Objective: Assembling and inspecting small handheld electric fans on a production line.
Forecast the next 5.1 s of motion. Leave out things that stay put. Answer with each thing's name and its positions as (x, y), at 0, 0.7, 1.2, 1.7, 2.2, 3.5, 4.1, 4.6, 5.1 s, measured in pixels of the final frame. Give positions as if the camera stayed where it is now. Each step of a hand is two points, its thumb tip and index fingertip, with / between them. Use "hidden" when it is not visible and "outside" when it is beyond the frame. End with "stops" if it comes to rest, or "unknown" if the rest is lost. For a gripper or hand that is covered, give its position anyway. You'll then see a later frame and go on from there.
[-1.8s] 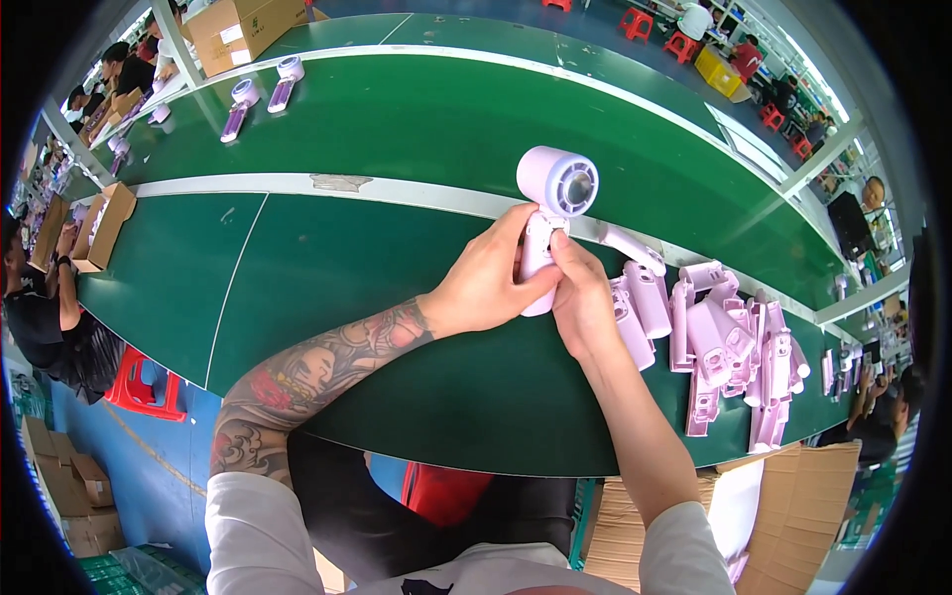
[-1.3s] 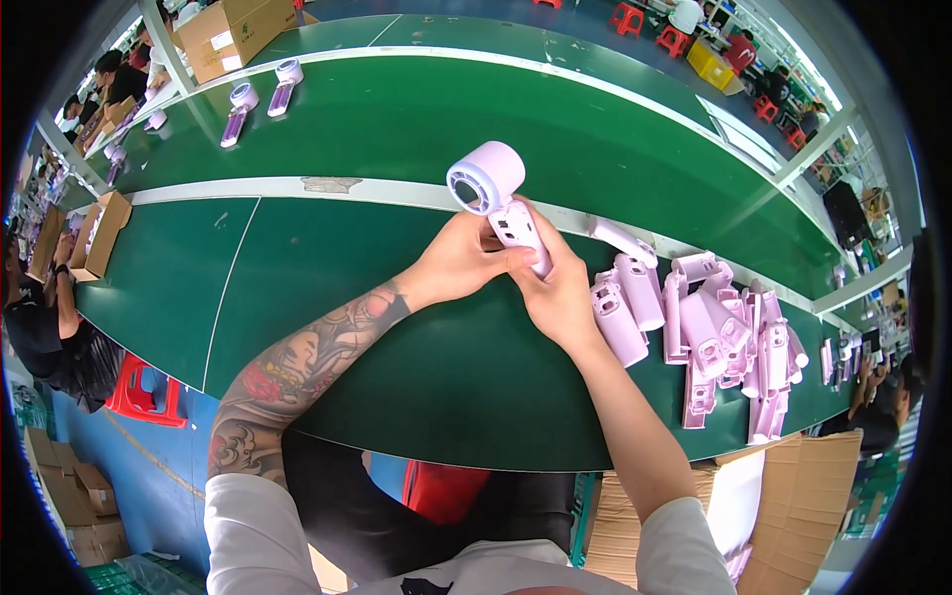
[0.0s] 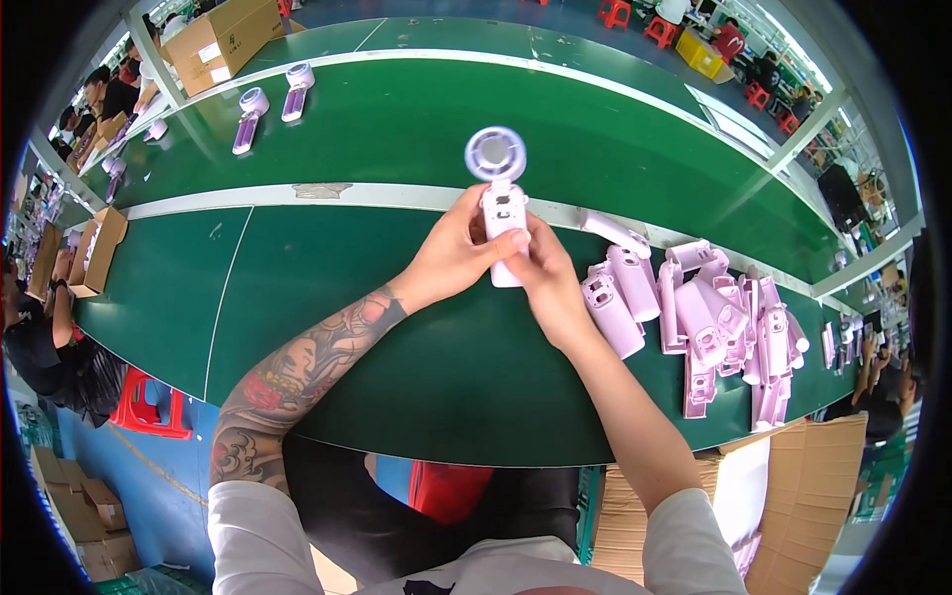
lilac handheld fan: (501, 202) (532, 203) (512, 214) (710, 176) stops
lilac handheld fan: (297, 91) (297, 91) (297, 91) (297, 91) (297, 91) (446, 185) (498, 185) (503, 201) (493, 199)
lilac handle cover: (614, 232) (614, 232) (614, 232) (614, 232) (494, 231) (513, 221) (501, 222) (495, 236) (496, 228)
left hand: (523, 240)/(506, 189) (534, 274)/(534, 203) (450, 184)/(465, 184) (449, 189)/(465, 188) (394, 159)/(387, 137) (441, 178)/(455, 185) (462, 194)/(478, 175) (490, 224)/(489, 201) (494, 232)/(487, 221)
right hand: (505, 249)/(514, 203) (520, 231)/(514, 224) (512, 236)/(502, 233) (599, 210)/(605, 169) (496, 223)/(510, 177) (525, 215)/(512, 197) (486, 238)/(504, 189) (472, 253)/(489, 191) (478, 253)/(485, 200)

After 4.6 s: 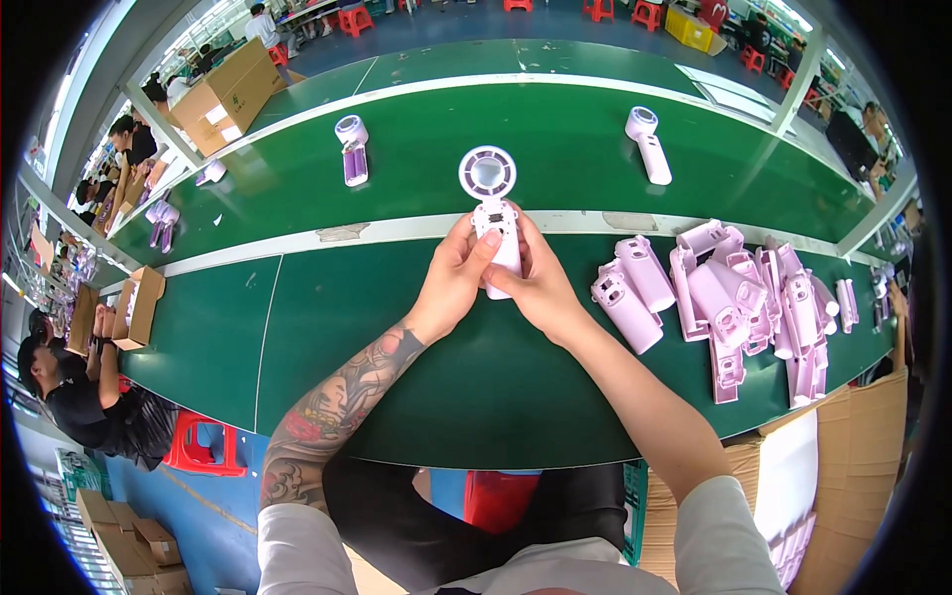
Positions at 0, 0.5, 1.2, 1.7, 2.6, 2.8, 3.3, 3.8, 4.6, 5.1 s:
lilac handheld fan: (492, 217) (483, 217) (522, 222) (544, 136) stops
lilac handheld fan: (353, 149) (353, 149) (353, 149) (385, 144) (403, 210) (399, 210) (409, 204) (423, 204) (475, 230) (464, 233)
lilac handle cover: (498, 248) (498, 241) (528, 250) (543, 154) stops
lilac handle cover: (626, 311) (626, 311) (626, 311) (626, 311) (612, 300) (615, 298) (516, 293) (525, 245) (533, 250) (535, 259)
left hand: (499, 238)/(498, 217) (505, 244)/(499, 234) (401, 184)/(383, 175) (392, 156)/(370, 150) (429, 192)/(457, 188) (427, 192)/(453, 184) (427, 195)/(455, 180) (434, 201)/(459, 188) (493, 247)/(498, 216) (503, 257)/(496, 216)
right hand: (488, 266)/(495, 207) (494, 266)/(493, 216) (520, 229)/(502, 241) (509, 247)/(501, 236) (623, 303)/(612, 256) (622, 308)/(611, 261) (513, 278)/(506, 241) (514, 239)/(523, 215) (507, 240)/(509, 229) (514, 232)/(511, 235)

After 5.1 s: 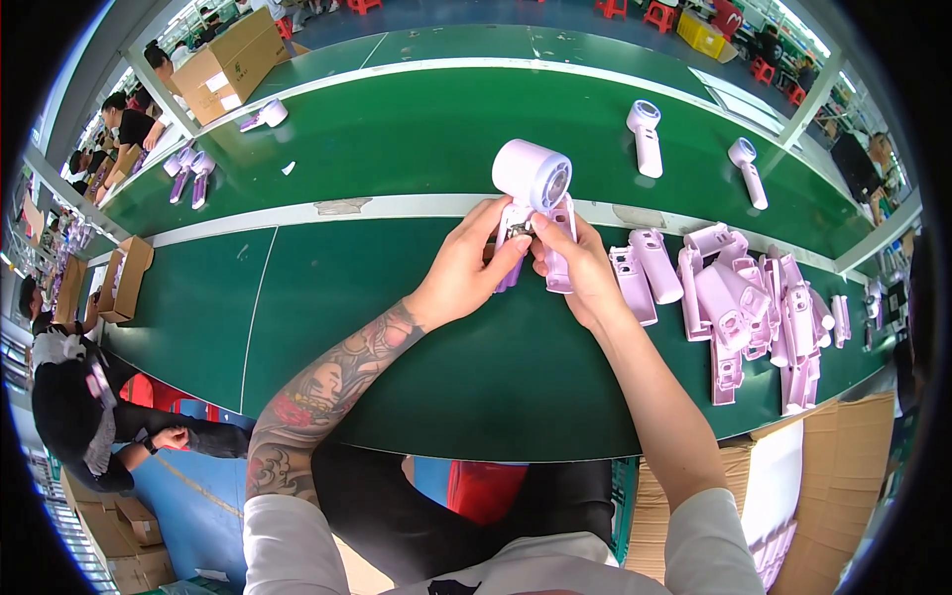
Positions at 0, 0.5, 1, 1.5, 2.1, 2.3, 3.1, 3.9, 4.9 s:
lilac handheld fan: (521, 213) (519, 215) (505, 213) (502, 212) (494, 210) (493, 212) (485, 201) (488, 203) (524, 193)
lilac handle cover: (559, 245) (558, 247) (550, 247) (547, 244) (540, 241) (540, 239) (513, 235) (495, 235) (536, 224)
left hand: (524, 240)/(519, 199) (516, 237)/(516, 202) (496, 230)/(509, 201) (494, 231)/(502, 200) (480, 225)/(496, 196) (479, 225)/(497, 199) (479, 208)/(491, 185) (492, 220)/(494, 191) (462, 191)/(485, 202)
right hand: (538, 217)/(531, 219) (528, 221)/(528, 221) (520, 224)/(524, 217) (516, 223)/(520, 218) (510, 226)/(518, 218) (509, 228)/(518, 220) (506, 225)/(517, 200) (484, 247)/(498, 191) (550, 211)/(517, 206)

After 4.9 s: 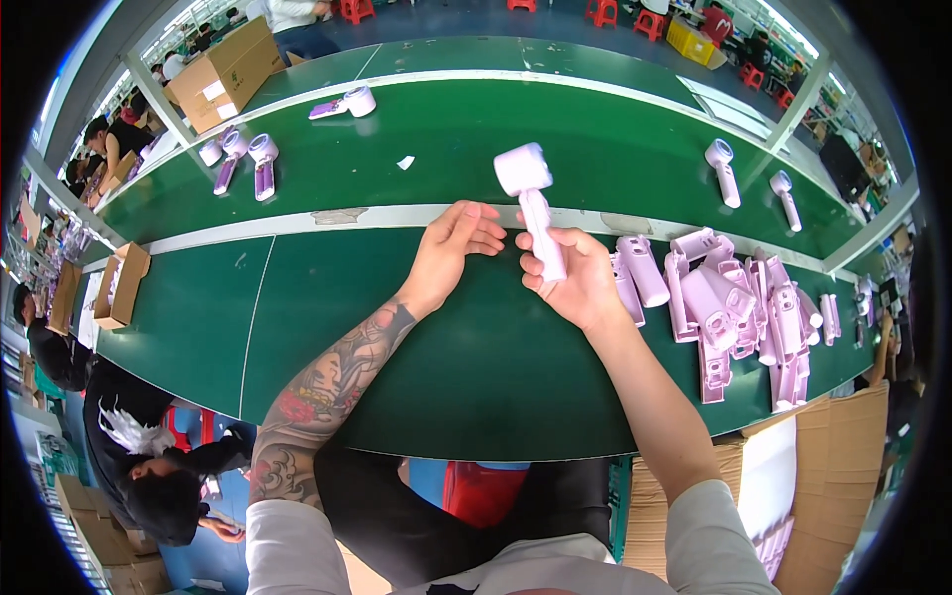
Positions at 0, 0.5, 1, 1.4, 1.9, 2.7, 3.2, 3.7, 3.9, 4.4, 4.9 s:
lilac handheld fan: (534, 208) (541, 216) (510, 205) (543, 198) (610, 140) stops
lilac handheld fan: (344, 104) (344, 104) (344, 104) (344, 104) (344, 104) (403, 98) (457, 113) (430, 183) (464, 196) (476, 200) (478, 204)
lilac handle cover: (544, 237) (549, 248) (517, 229) (539, 217) (616, 158) stops
lilac handle cover: (628, 290) (628, 290) (628, 290) (628, 290) (616, 278) (502, 280) (502, 265) (519, 226) (497, 223) (504, 233) (501, 234)
left hand: (473, 206)/(493, 216) (481, 209)/(499, 224) (475, 210)/(491, 217) (478, 212)/(488, 223) (481, 211)/(489, 218) (427, 109)/(385, 97) (466, 132)/(446, 117) (375, 154)/(421, 154) (411, 170)/(460, 175) (490, 216)/(484, 173) (520, 247)/(511, 205)
right hand: (554, 225)/(524, 220) (534, 231)/(529, 230) (502, 246)/(514, 208) (535, 211)/(519, 211) (600, 294)/(597, 266) (514, 308)/(508, 273) (509, 297)/(501, 254) (521, 241)/(525, 210) (502, 243)/(503, 204) (491, 253)/(503, 209) (499, 256)/(500, 211)

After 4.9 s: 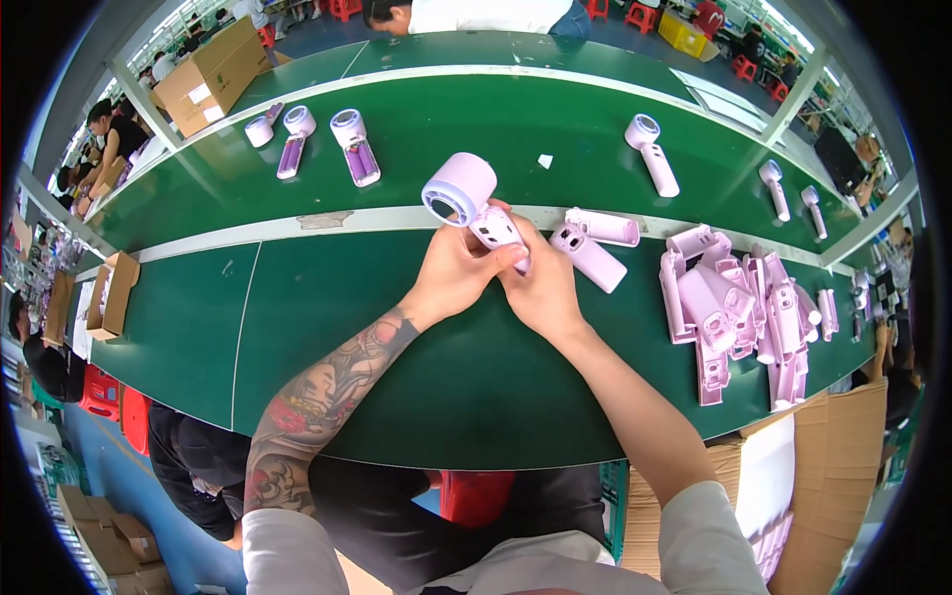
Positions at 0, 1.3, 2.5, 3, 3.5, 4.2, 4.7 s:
lilac handheld fan: (479, 213) (535, 225) (610, 177) stops
lilac handheld fan: (355, 146) (397, 136) (435, 156) (527, 174) (562, 194) (568, 206) (546, 209)
lilac handle cover: (501, 238) (539, 255) (620, 197) stops
lilac handle cover: (589, 256) (589, 256) (537, 261) (560, 223) (565, 222) (578, 229) (554, 225)
left hand: (521, 253)/(512, 210) (413, 162)/(376, 145) (443, 139)/(456, 147) (505, 162)/(530, 158) (551, 189)/(558, 173) (582, 236)/(566, 202) (458, 161)/(439, 145)
right hand: (500, 261)/(500, 216) (534, 224)/(510, 238) (537, 269)/(541, 242) (547, 225)/(560, 193) (552, 229)/(566, 180) (561, 240)/(564, 188) (569, 228)/(552, 214)

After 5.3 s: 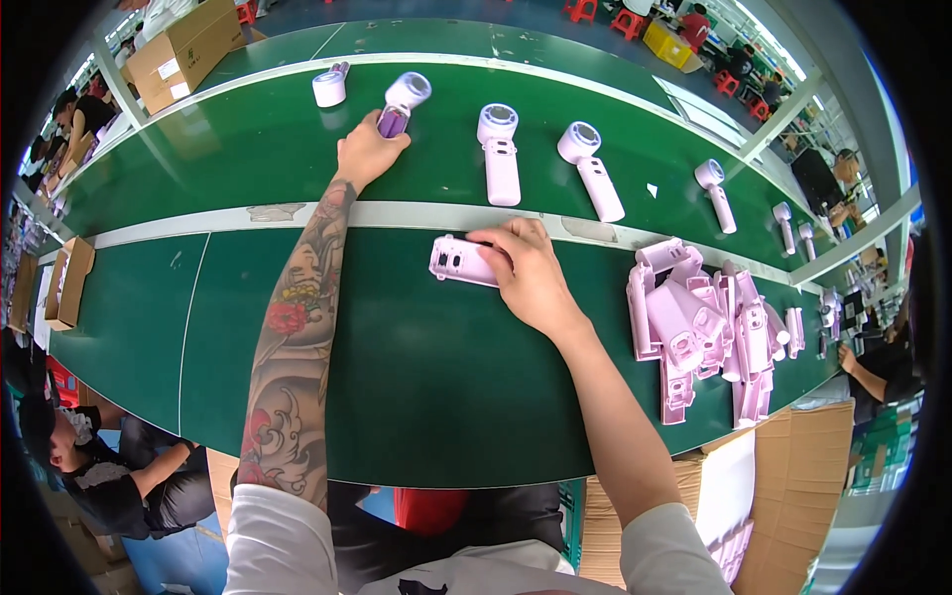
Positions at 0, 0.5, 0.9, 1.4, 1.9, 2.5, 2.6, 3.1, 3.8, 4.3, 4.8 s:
lilac handheld fan: (399, 107) (428, 147) (463, 172) (499, 187) (497, 194) (537, 200) (546, 202) (541, 200) (546, 158) stops
lilac handheld fan: (330, 85) (330, 85) (330, 85) (330, 85) (330, 85) (330, 85) (330, 85) (330, 85) (441, 85) (419, 156) (376, 187)
lilac handle cover: (470, 262) (523, 204) (509, 202) (500, 217) (514, 224) (535, 227) (542, 229) (542, 230) (543, 178) stops
left hand: (403, 134)/(377, 115) (431, 143)/(449, 152) (462, 163)/(488, 163) (507, 193)/(517, 181) (526, 241)/(522, 207) (544, 273)/(530, 181) (551, 277)/(538, 180) (492, 193)/(493, 171) (450, 106)/(411, 97) (360, 124)/(385, 129) (402, 165)/(399, 147)
right hand: (494, 253)/(488, 245) (546, 207)/(519, 194) (509, 229)/(518, 193) (501, 232)/(539, 181) (502, 247)/(517, 195) (546, 216)/(511, 221) (552, 209)/(515, 219) (539, 217)/(526, 209) (513, 244)/(519, 215) (512, 246)/(500, 236) (632, 310)/(636, 261)

